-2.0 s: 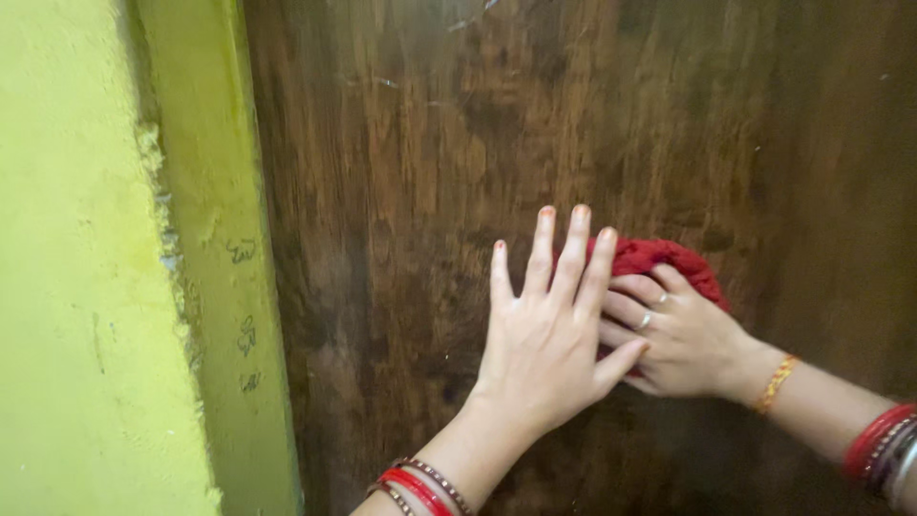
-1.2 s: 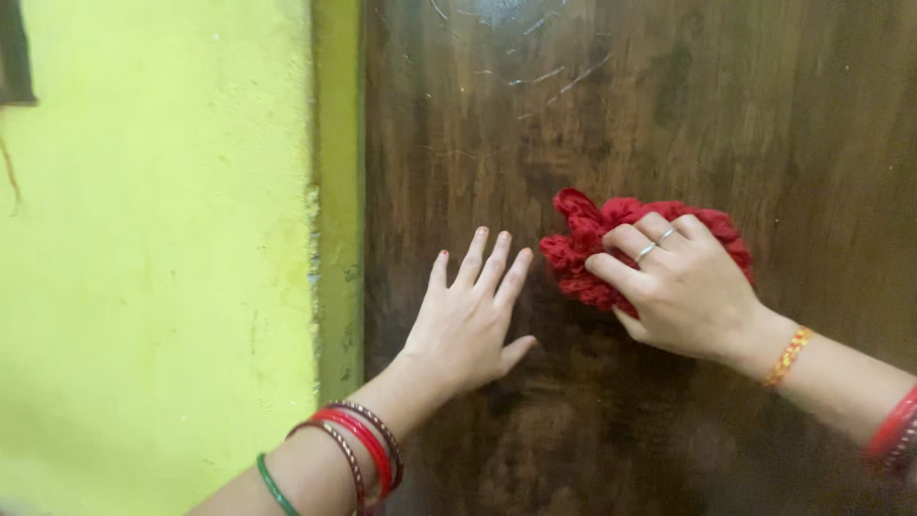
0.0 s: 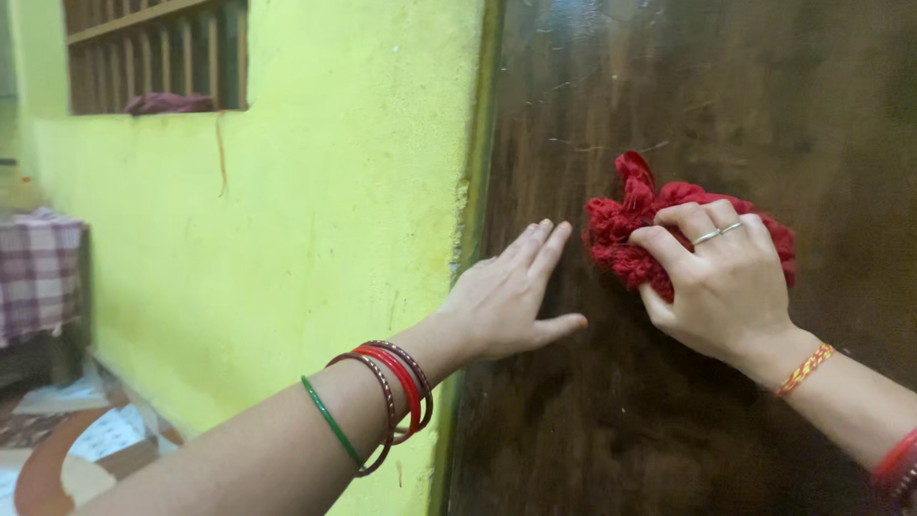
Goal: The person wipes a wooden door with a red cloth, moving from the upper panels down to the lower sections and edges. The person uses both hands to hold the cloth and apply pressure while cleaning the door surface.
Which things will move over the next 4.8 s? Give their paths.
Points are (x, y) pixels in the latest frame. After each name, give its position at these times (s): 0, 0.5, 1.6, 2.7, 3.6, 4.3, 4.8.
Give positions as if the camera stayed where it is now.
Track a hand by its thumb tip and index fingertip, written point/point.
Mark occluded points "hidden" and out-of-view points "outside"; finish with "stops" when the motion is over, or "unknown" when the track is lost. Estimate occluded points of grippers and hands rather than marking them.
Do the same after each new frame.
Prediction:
red cloth: (681, 229) (602, 221) (700, 251) (629, 292) (442, 231) (293, 266) (260, 304)
left hand: (584, 324)/(560, 221) (544, 316)/(520, 220) (592, 367)/(548, 243) (489, 471)/(485, 311) (430, 327)/(408, 240) (291, 321)/(274, 250) (256, 349)/(243, 295)
right hand: (646, 279)/(642, 241) (580, 265)/(576, 230) (666, 311)/(663, 257) (580, 372)/(563, 313) (434, 267)/(429, 232) (293, 287)/(293, 259) (259, 321)/(261, 298)

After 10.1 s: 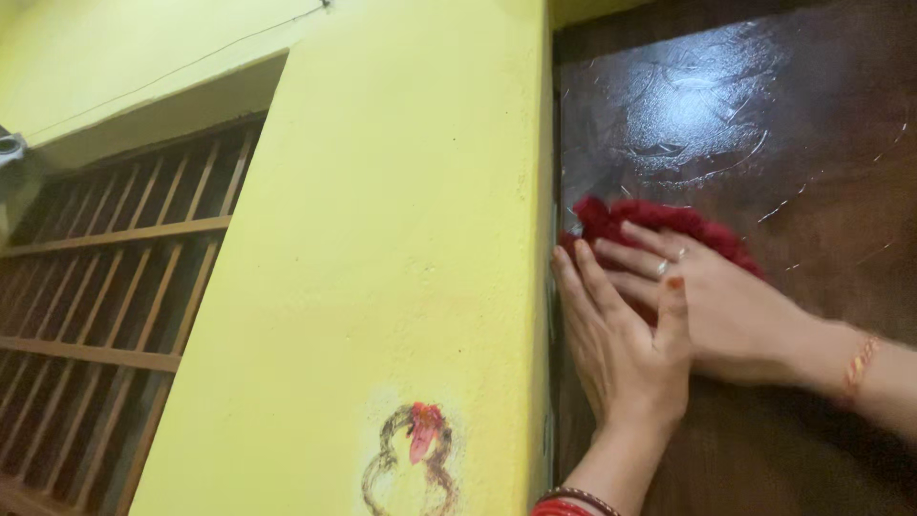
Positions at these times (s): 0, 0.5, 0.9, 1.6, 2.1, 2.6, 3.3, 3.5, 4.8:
red cloth: (659, 247) (689, 116) (698, 55) (746, 35) outside (676, 92) (906, 141) (835, 202) outside
left hand: (679, 273)/(574, 243) (713, 159)/(621, 129) (705, 144)/(614, 121) (740, 159)/(653, 121) (762, 183)/(697, 133) (779, 188)/(708, 113) (852, 254)/(780, 166) (856, 260)/(775, 171) outside
right hand: (631, 311)/(602, 245) (658, 173)/(642, 121) (635, 103)/(641, 49) (672, 72)/(710, 20) outside (644, 138)/(636, 87) (826, 195)/(863, 124) (786, 275)/(790, 196) outside

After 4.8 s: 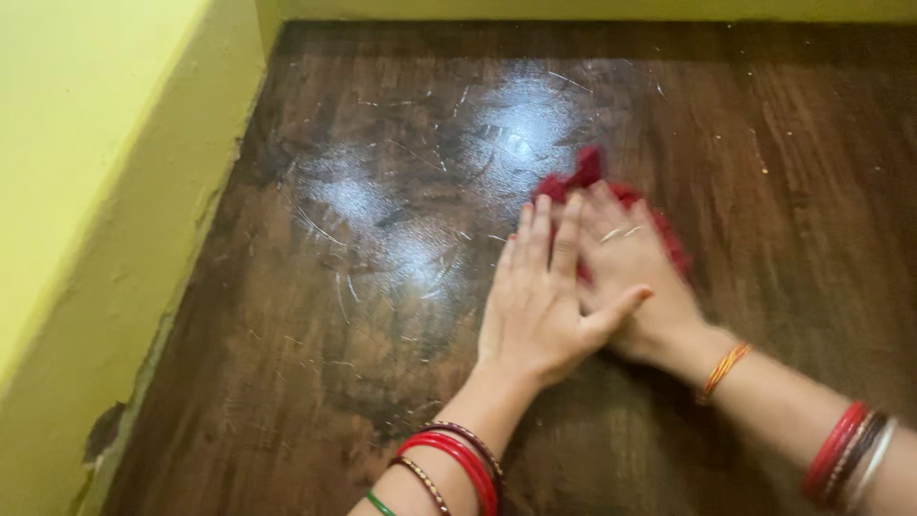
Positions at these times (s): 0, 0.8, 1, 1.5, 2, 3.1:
red cloth: (609, 226) (676, 352) (699, 342) (804, 410) outside outside
left hand: (646, 296)/(567, 193) (670, 363)/(585, 271) (694, 400)/(611, 298) (746, 437)/(657, 333) outside/(876, 316) outside/(902, 251)
right hand: (566, 270)/(567, 205) (636, 401)/(640, 317) (700, 400)/(676, 320) (763, 462)/(777, 381) outside outside

